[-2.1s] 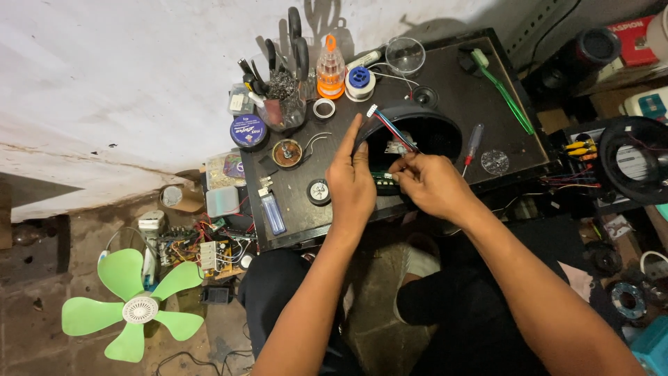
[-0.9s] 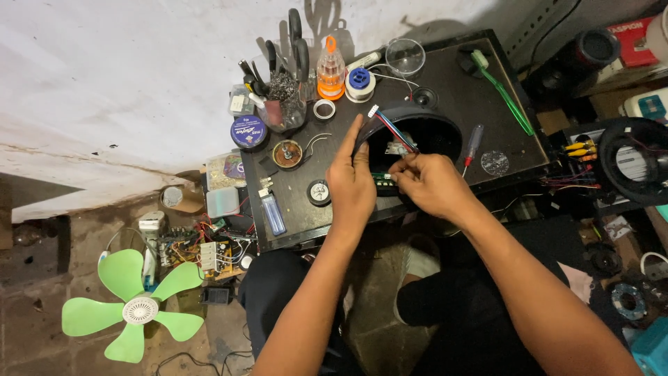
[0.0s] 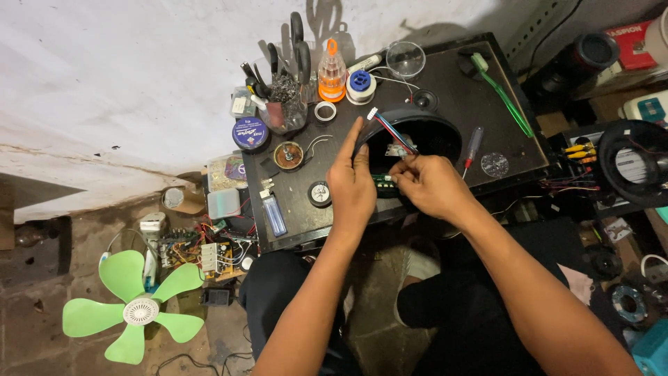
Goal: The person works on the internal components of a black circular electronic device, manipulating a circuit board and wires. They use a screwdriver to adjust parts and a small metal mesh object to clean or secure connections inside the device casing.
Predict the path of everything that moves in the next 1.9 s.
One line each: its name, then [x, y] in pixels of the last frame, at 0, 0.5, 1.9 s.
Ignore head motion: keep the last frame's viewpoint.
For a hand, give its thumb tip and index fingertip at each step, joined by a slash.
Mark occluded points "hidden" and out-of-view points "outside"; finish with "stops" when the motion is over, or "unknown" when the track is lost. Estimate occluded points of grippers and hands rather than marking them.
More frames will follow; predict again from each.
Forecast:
black round device casing with circuit board and wires: [409, 153] [402, 139] [420, 136]
left hand: [360, 146]/[360, 117] [341, 140]/[344, 112] [384, 135]/[365, 119]
right hand: [398, 177]/[395, 175] [475, 134]/[483, 134] [473, 134]/[468, 163]

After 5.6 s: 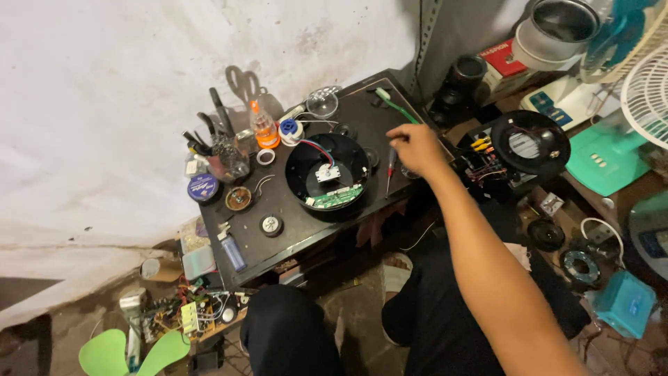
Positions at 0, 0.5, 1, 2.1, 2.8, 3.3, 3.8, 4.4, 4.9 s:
right hand: [395, 143]/[388, 135] [383, 157]/[371, 144] [372, 165]/[367, 145] [362, 151]/[356, 142] [368, 170]/[374, 172] [345, 162]/[345, 158] [334, 173]/[330, 171] [339, 173]/[338, 166] [336, 174]/[332, 162]

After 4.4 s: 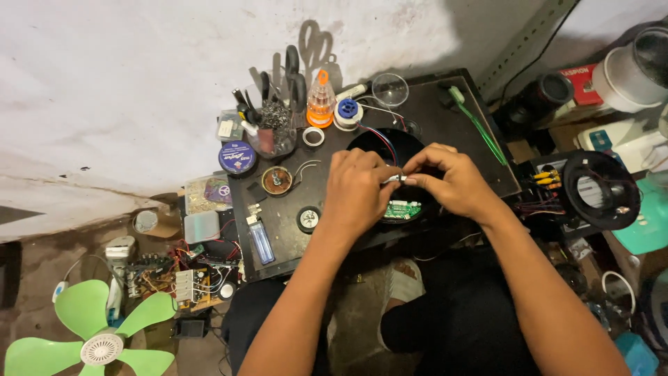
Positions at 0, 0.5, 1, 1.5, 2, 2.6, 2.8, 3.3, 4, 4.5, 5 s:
left hand: [397, 187]/[398, 174] [400, 183]/[397, 178] [401, 180]/[400, 175] [403, 184]/[401, 177] [405, 190]/[404, 182] [362, 155]/[353, 152] [351, 162]/[331, 142] [347, 159]/[340, 156] stops
right hand: [406, 181]/[407, 172] [405, 183]/[405, 168] [408, 179]/[405, 174] [407, 179]/[406, 179] [411, 181]/[410, 184] [417, 193]/[420, 193] [419, 193]/[424, 194] [420, 197]/[425, 200] [419, 201]/[424, 199] stops

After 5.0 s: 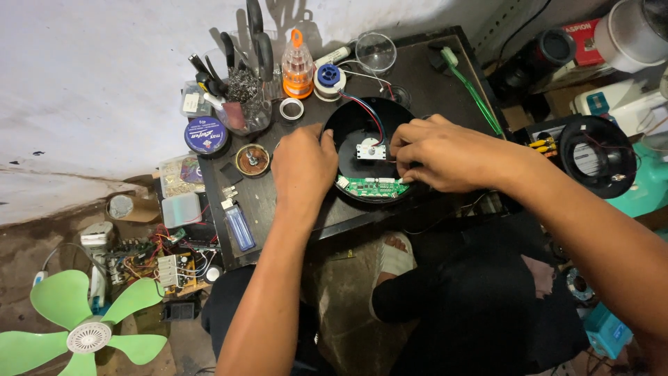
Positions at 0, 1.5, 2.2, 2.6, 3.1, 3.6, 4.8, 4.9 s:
black round device casing with circuit board and wires: [372, 151] [378, 141] [391, 130] [391, 132] [385, 143] [382, 149] [388, 156] [412, 159]
left hand: [325, 135]/[319, 130] [331, 123]/[327, 129] [316, 109]/[331, 113] [317, 106]/[329, 105] [334, 109]/[334, 130] [337, 115]/[325, 155] [342, 121]/[334, 145] [361, 135]/[353, 157]
right hand: [405, 181]/[414, 179] [421, 141]/[418, 140] [447, 153]/[443, 151] [441, 158]/[438, 154] [399, 173]/[403, 171] [414, 170]/[404, 185] [457, 131]/[457, 117] [465, 132]/[464, 111]

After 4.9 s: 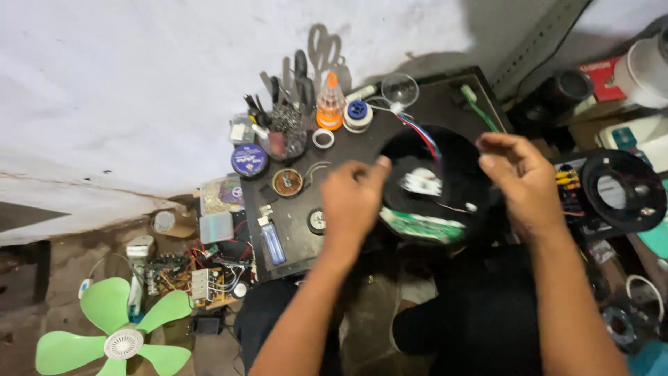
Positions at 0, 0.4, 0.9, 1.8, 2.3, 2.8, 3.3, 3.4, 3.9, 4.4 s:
black round device casing with circuit board and wires: [433, 186] [505, 197] [524, 174] [475, 150] [442, 173] [423, 157] [409, 158] [409, 158] [400, 168] [394, 176]
left hand: [387, 163]/[379, 182] [474, 223]/[450, 187] [495, 263]/[461, 196] [426, 172]/[405, 137] [400, 161]/[408, 165] [371, 149]/[367, 141] [373, 131]/[370, 127] [371, 132]/[370, 125] [363, 148]/[356, 153] [355, 163]/[347, 169]
right hand: [483, 162]/[481, 144] [532, 164]/[527, 167] [560, 146]/[547, 142] [529, 134]/[516, 141] [483, 142]/[464, 141] [504, 167]/[506, 157] [488, 199]/[492, 170] [487, 198]/[491, 172] [490, 196]/[494, 175] [495, 190]/[495, 189]

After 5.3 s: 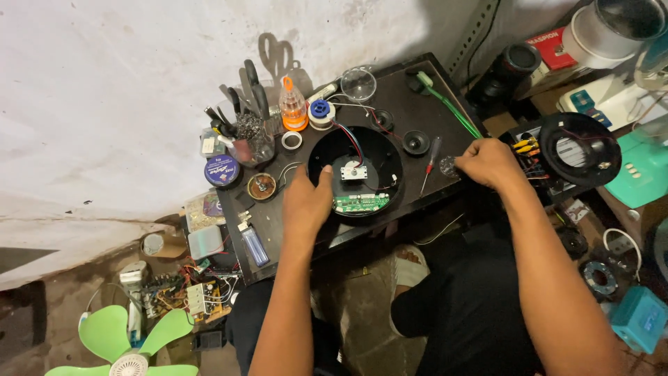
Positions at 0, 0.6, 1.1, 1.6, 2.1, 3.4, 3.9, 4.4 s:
left hand: [327, 166]/[304, 167] [327, 164]/[299, 154] [326, 163]/[298, 154] [325, 163]/[297, 153] [325, 164]/[298, 154] [352, 172]/[357, 158] [353, 165]/[354, 154] [333, 147]/[333, 141]
right hand: [459, 161]/[468, 168] [456, 162]/[466, 167] [469, 156]/[470, 157] [462, 164]/[461, 158] [466, 164]/[463, 165] [491, 135]/[479, 132] [451, 161]/[460, 152] [448, 174]/[464, 160]

